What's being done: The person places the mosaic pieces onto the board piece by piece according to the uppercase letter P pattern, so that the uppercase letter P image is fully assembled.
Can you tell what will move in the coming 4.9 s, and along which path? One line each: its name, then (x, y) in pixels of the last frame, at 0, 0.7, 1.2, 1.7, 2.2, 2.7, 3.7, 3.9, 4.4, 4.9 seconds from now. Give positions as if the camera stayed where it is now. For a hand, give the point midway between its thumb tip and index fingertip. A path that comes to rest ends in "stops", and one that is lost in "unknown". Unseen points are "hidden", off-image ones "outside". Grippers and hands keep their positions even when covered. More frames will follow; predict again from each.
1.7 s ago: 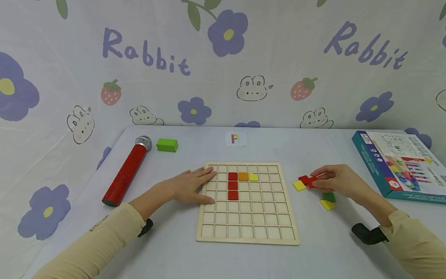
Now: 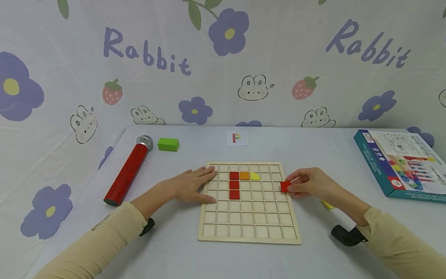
red square tile: (286, 187) (282, 186) (263, 194) (245, 202) (237, 204) stops
right hand: (283, 180) (280, 180) (263, 188) (247, 194) (239, 196) (239, 196) (273, 174) (279, 166) (288, 156) (296, 162)

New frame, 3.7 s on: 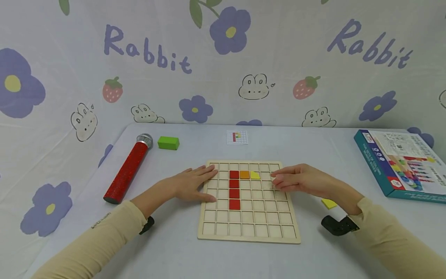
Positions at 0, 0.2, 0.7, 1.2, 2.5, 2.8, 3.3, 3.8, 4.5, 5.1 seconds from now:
red square tile: (307, 179) (307, 179) (307, 179) (307, 179) (316, 177) (313, 176) (296, 182) (278, 191) (257, 204) (241, 212)
right hand: (273, 173) (279, 166) (288, 156) (296, 162) (307, 174) (306, 172) (292, 177) (276, 185) (257, 196) (245, 203)

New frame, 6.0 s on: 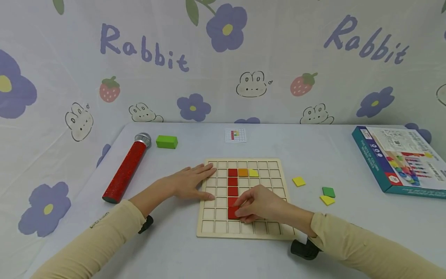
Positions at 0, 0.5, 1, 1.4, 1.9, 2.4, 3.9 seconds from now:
right hand: (237, 204) (238, 202) (248, 198) (273, 183) (301, 165) (315, 169) (320, 182)

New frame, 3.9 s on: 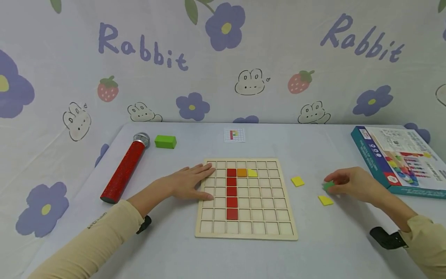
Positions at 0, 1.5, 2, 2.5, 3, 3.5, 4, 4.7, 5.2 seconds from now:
green square tile: (328, 186) (267, 188) (254, 189) (246, 190) (243, 191) stops
right hand: (319, 182) (267, 181) (256, 182) (249, 184) (247, 184) (253, 181) (276, 173) (302, 172) (311, 181)

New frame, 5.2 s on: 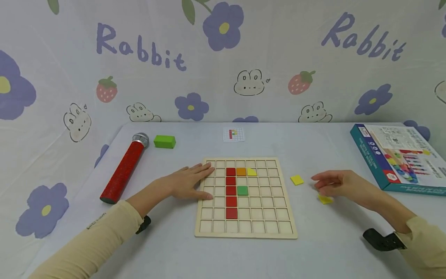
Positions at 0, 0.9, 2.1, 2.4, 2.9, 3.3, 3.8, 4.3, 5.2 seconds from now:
yellow quarter-circle tile: (325, 199) (324, 199) (298, 188) (284, 187) (268, 187) (260, 187) (256, 190) stops
right hand: (310, 180) (312, 190) (294, 181) (282, 179) (267, 179) (259, 179) (256, 182) (256, 180) (283, 156)

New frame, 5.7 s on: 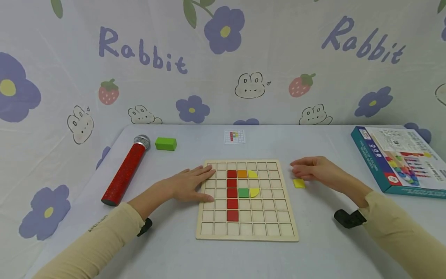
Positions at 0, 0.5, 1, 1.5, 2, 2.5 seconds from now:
yellow square tile: (299, 183) (300, 185) (302, 184) (299, 180) (278, 176) hidden
right hand: (290, 164) (293, 177) (293, 180) (294, 174) (277, 171) unknown

